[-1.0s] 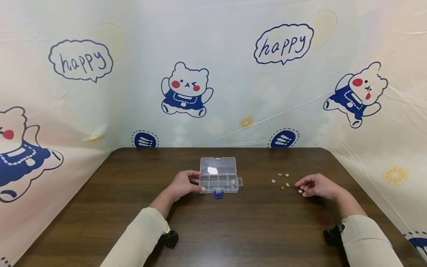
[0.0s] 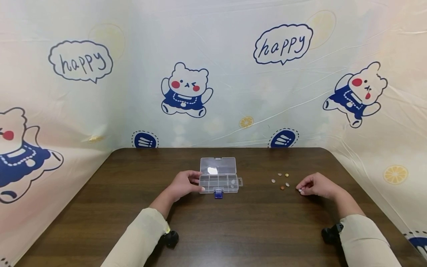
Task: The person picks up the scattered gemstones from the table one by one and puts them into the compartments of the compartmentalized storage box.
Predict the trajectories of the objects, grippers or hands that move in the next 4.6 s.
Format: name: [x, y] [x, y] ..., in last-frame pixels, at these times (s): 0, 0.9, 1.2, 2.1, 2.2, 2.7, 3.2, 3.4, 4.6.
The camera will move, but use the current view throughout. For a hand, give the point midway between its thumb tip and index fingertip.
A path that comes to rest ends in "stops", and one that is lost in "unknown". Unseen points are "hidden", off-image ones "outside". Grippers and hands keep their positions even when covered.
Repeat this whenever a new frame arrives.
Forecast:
pale pink gemstone: [300, 191] [294, 186] [289, 184] [274, 178] [273, 177] [265, 176] [258, 174] [256, 174] [241, 173]
right hand: [293, 193] [287, 187] [282, 185] [268, 180] [266, 179] [258, 178] [251, 176] [249, 176] [234, 174]

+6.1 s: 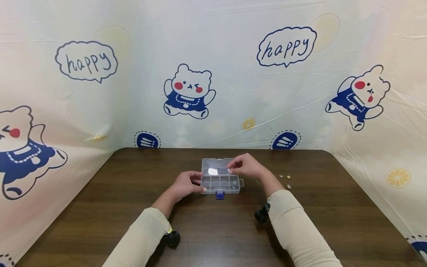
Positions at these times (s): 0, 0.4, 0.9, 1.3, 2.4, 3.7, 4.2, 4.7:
pale pink gemstone: [229, 170] [227, 172] [225, 176] [224, 180] stops
right hand: [222, 171] [220, 174] [218, 177] [218, 178] [225, 175] [249, 178] [258, 178] [266, 180]

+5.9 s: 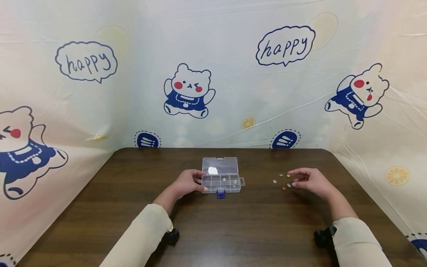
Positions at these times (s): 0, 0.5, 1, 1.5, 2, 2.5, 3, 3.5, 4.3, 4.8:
yellow gemstone: [288, 176] [288, 176] [288, 176] [288, 176] [290, 178] [290, 179] [292, 176] [292, 177] [286, 177] [278, 177]
right hand: [285, 180] [289, 178] [285, 178] [284, 179] [285, 180] [285, 181] [286, 178] [285, 178] [279, 179] [272, 179]

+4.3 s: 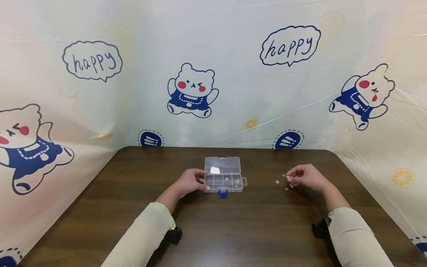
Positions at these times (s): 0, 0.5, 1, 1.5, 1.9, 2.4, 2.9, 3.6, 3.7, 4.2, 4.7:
yellow gemstone: [288, 177] [280, 177] [270, 177] [259, 175] [253, 174] [244, 175] [235, 176] [229, 179] [229, 180] [228, 182] [227, 186]
right hand: [282, 179] [274, 179] [264, 179] [253, 176] [246, 176] [237, 176] [229, 178] [224, 181] stops

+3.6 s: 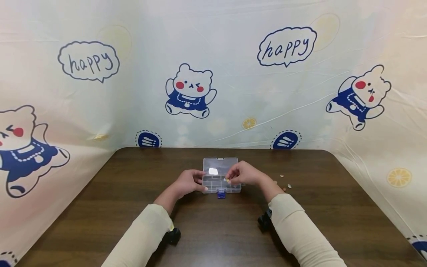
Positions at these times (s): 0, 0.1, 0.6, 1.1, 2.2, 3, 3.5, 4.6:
right hand: [222, 182] [222, 183] [221, 185] [222, 184] [245, 177] [268, 177] [279, 179] [285, 185]

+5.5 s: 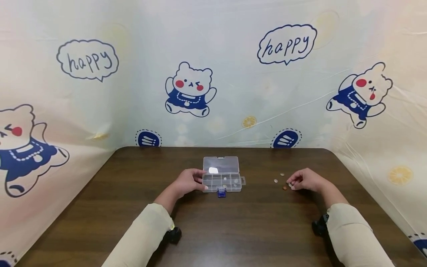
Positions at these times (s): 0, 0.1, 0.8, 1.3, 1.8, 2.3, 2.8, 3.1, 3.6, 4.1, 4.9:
pale gray gemstone: [290, 185] [290, 184] [291, 184] [290, 182] [286, 179] [280, 177] [272, 177] [267, 177] [258, 175] [250, 174] [236, 173]
right hand: [283, 187] [284, 187] [285, 187] [284, 184] [280, 180] [274, 178] [266, 178] [260, 178] [251, 176] [244, 176] [229, 174]

